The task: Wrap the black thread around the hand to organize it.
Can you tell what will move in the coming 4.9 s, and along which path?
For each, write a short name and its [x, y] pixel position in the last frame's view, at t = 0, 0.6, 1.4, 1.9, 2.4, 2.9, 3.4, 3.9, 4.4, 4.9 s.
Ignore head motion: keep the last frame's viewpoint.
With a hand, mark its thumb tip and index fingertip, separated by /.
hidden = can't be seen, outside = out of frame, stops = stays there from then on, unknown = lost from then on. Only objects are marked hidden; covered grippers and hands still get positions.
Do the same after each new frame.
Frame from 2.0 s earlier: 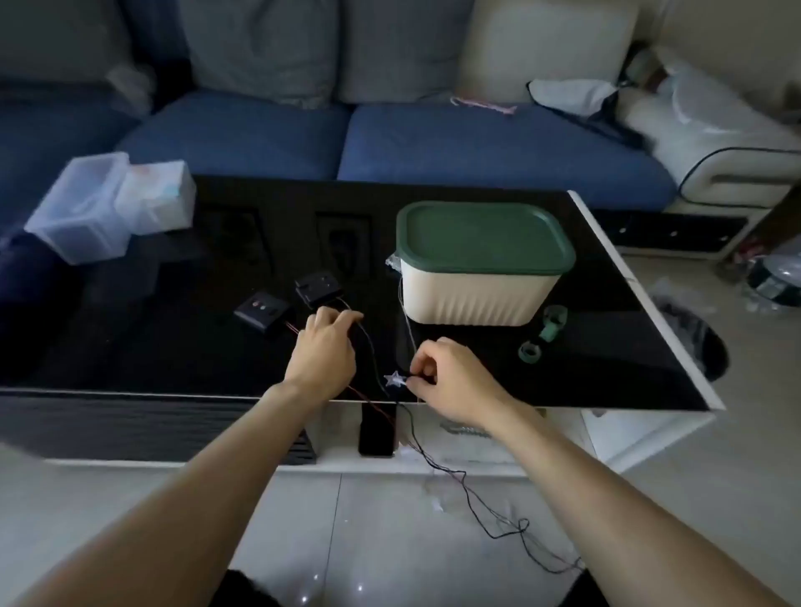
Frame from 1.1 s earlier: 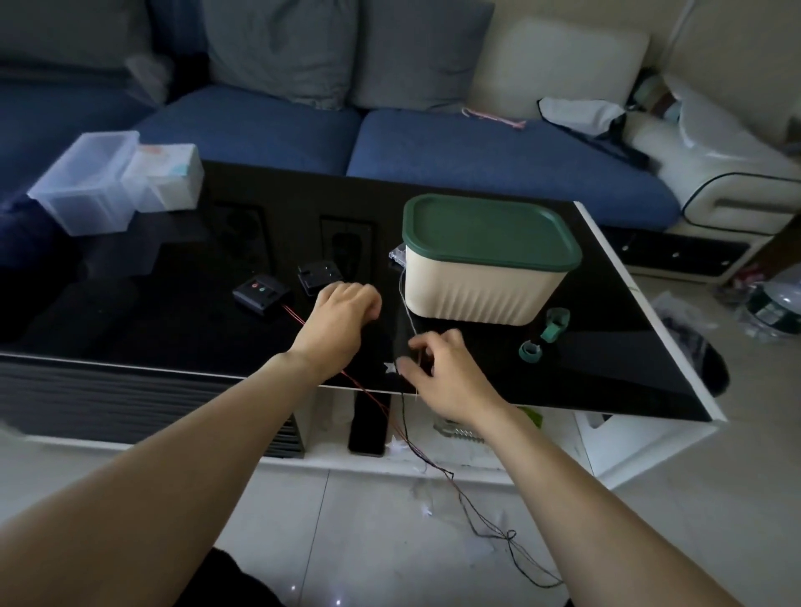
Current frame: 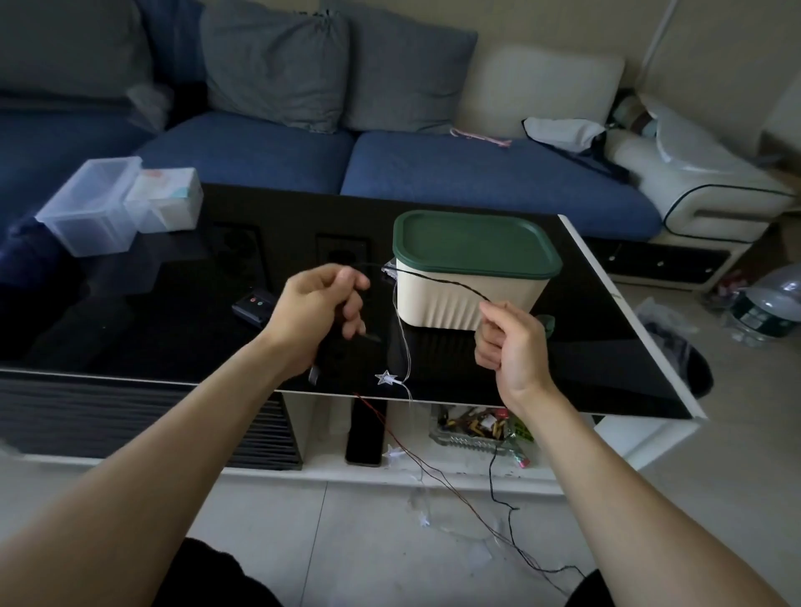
black string-light cord with battery box: [432, 279] [457, 337] [417, 394] [433, 424] [433, 398] [455, 408] [423, 384] [446, 457] [443, 436] [399, 386]
left hand: [350, 272]/[365, 289] [405, 364]/[394, 388] [428, 353]/[445, 369] [455, 405]/[475, 444] [448, 380]/[486, 377] [459, 381]/[491, 404] [427, 325]/[451, 333] [480, 385]/[504, 439] [456, 395]/[479, 419] [401, 333]/[410, 341]
right hand: [478, 306]/[501, 332] [507, 314]/[507, 327] [405, 449]/[422, 469] [455, 411]/[472, 400] [478, 373]/[473, 397] [509, 327]/[502, 359] [451, 416]/[451, 438] [445, 410]/[460, 411] [468, 388]/[468, 395] [472, 376]/[473, 406]

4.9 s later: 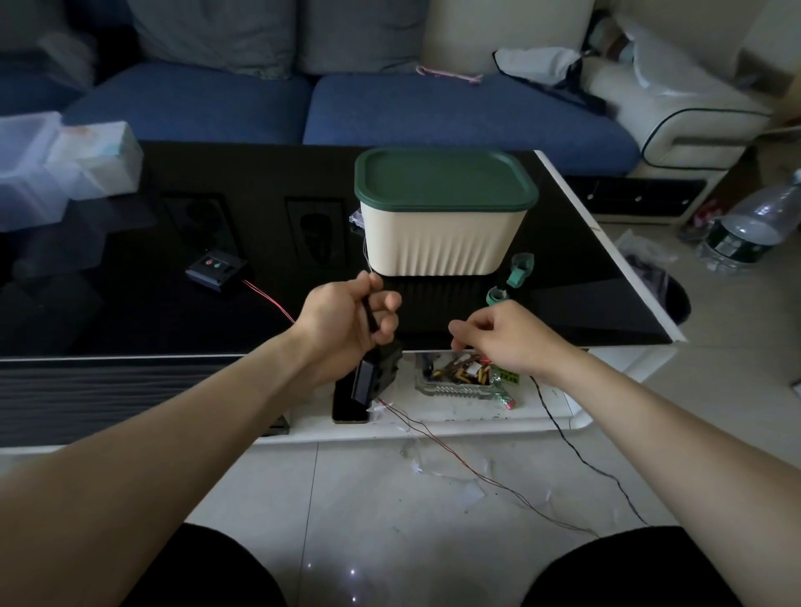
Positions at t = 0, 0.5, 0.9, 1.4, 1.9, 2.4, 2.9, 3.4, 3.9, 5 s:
black string-light cord with battery box: [374, 338] [395, 352] [407, 394] [399, 391] [411, 389] [390, 372] [369, 328] [394, 365] [388, 393] [380, 387]
left hand: [369, 280]/[379, 286] [403, 298]/[426, 312] [432, 307]/[469, 380] [431, 361]/[450, 393] [423, 348]/[429, 377] [393, 282]/[400, 301] [354, 269]/[380, 274] [421, 304]/[452, 353] [421, 324]/[433, 341] [410, 361]/[420, 381]
right hand: [449, 319]/[453, 350] [385, 401]/[415, 427] [411, 384]/[426, 385] [433, 354]/[428, 353] [433, 353]/[432, 350] [445, 308]/[436, 319] [404, 387]/[390, 397] [406, 342]/[422, 337] [431, 313]/[431, 323] [392, 389]/[404, 392]

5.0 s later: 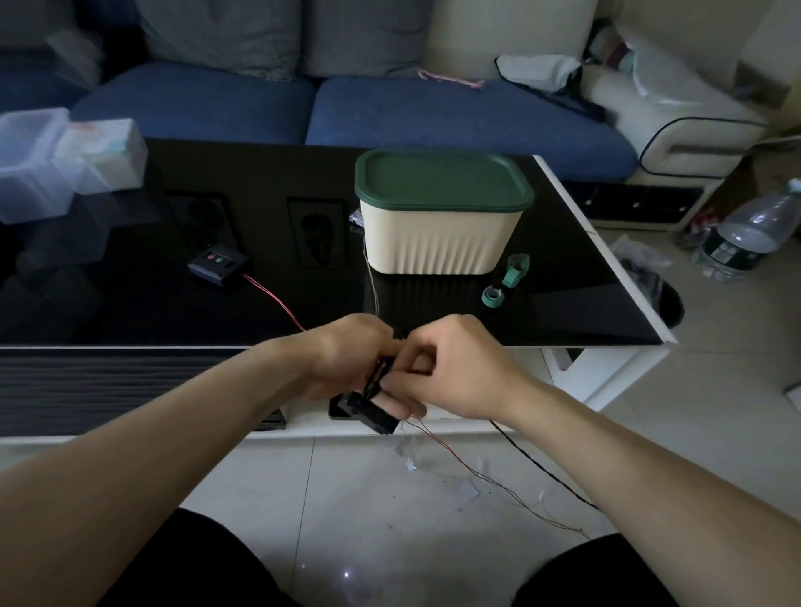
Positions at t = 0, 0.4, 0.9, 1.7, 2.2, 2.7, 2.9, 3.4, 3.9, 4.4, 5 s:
black string-light cord with battery box: [376, 378] [385, 396] [372, 361] [386, 380] [390, 388] [385, 390] [368, 413] [365, 359] [365, 325] [386, 370] [395, 372]
left hand: [405, 354]/[415, 373] [405, 381]/[414, 431] [371, 300]/[354, 309] [416, 333]/[438, 393] [422, 377]/[440, 403] [422, 389]/[440, 401] [420, 353]/[437, 387] [363, 283]/[355, 296] [356, 270]/[370, 277] [409, 316]/[436, 350] [429, 349]/[446, 392]
right hand: [388, 380]/[399, 383] [435, 388]/[451, 396] [451, 348]/[464, 382] [393, 408]/[400, 419] [440, 373]/[445, 368] [429, 348]/[444, 351] [428, 343]/[443, 353] [447, 329]/[458, 363] [397, 349]/[419, 378] [390, 361]/[397, 357] [444, 336]/[454, 320]

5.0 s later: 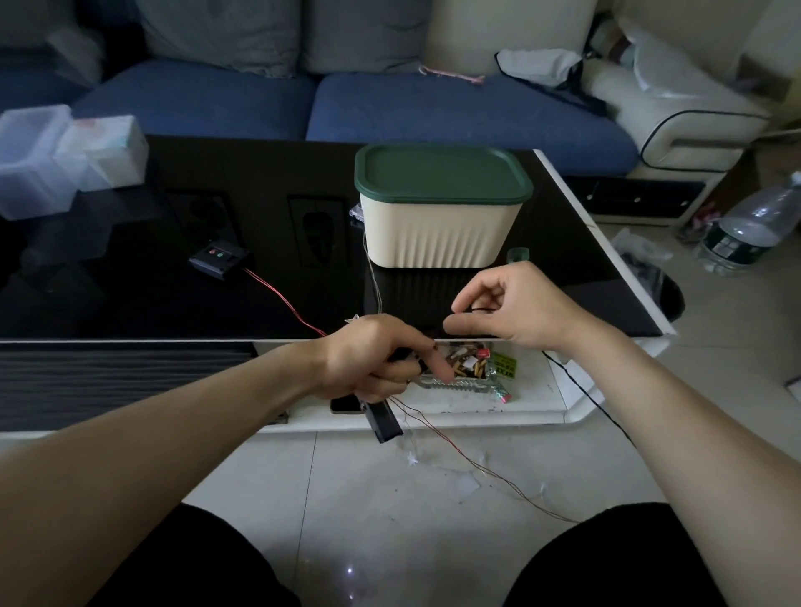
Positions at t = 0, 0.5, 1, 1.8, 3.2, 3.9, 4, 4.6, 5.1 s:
black string-light cord with battery box: [394, 363] [360, 349] [374, 324] [389, 388] [398, 399] [397, 360] [380, 356] [354, 301] [392, 381]
left hand: [429, 340]/[445, 382] [350, 267]/[360, 278] [381, 272]/[399, 293] [425, 358]/[424, 407] [434, 346]/[451, 385] [406, 292]/[397, 307] [389, 270]/[386, 286] [351, 234]/[363, 252] [434, 325]/[451, 372]
right hand: [443, 326]/[454, 312] [444, 329]/[442, 349] [381, 373]/[377, 385] [440, 337]/[460, 351] [402, 388]/[414, 392] [436, 320]/[454, 356] [437, 316]/[452, 359] [425, 377]/[422, 411] [394, 355]/[417, 379]

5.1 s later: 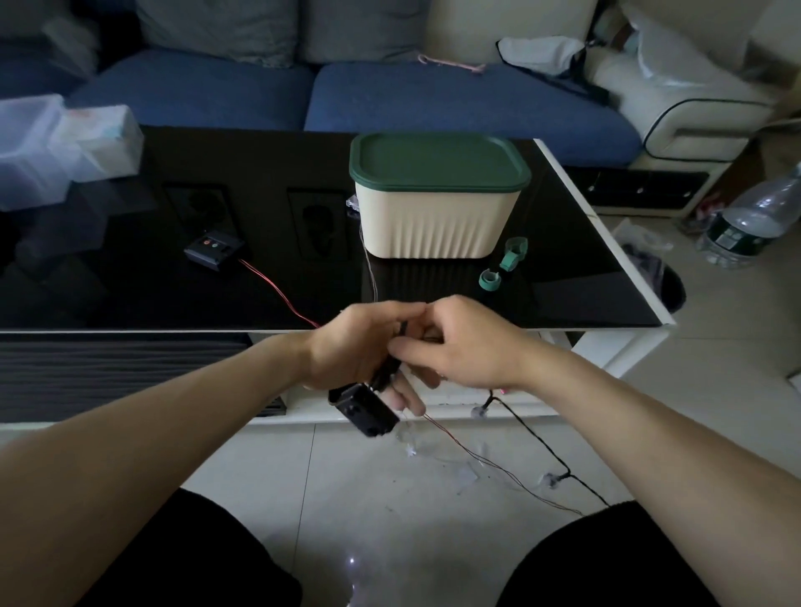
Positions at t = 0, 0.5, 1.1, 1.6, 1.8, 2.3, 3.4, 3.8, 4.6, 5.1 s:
black string-light cord with battery box: [386, 370] [407, 358] [367, 344] [367, 304] [375, 314] [399, 350] [399, 343] [406, 348] [394, 334] [396, 353]
left hand: [428, 313]/[445, 361] [433, 327]/[401, 347] [386, 266]/[382, 281] [354, 237]/[382, 263] [375, 254]/[398, 279] [422, 307]/[439, 339] [424, 298]/[411, 321] [443, 305]/[469, 355] [415, 285]/[433, 310] [428, 292]/[422, 318]
right hand: [387, 344]/[411, 368] [417, 318]/[441, 343] [443, 324]/[469, 364] [419, 324]/[452, 352] [402, 333]/[430, 356] [409, 341]/[415, 347] [429, 336]/[432, 327] [431, 319]/[425, 325] [442, 295]/[455, 318] [437, 275]/[438, 302]

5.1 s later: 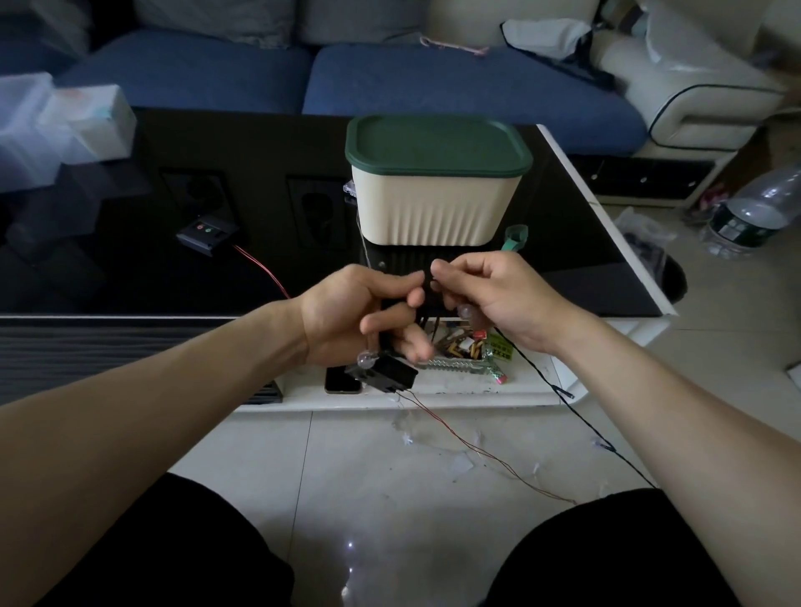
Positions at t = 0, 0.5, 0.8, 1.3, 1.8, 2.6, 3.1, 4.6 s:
black string-light cord with battery box: [390, 340] [349, 317] [337, 283] [378, 324] [425, 342] [344, 287] [390, 341] [370, 315]
left hand: [423, 278]/[417, 305] [363, 224]/[359, 238] [331, 222]/[331, 236] [411, 281]/[416, 308] [426, 290]/[407, 312] [335, 221]/[342, 249] [421, 309]/[435, 330] [398, 268]/[393, 295]
right hand: [433, 261]/[434, 289] [469, 300]/[483, 328] [456, 314]/[469, 330] [408, 316]/[418, 330] [432, 300]/[441, 319] [435, 335]/[437, 327] [406, 341]/[400, 332] [448, 277]/[454, 311]

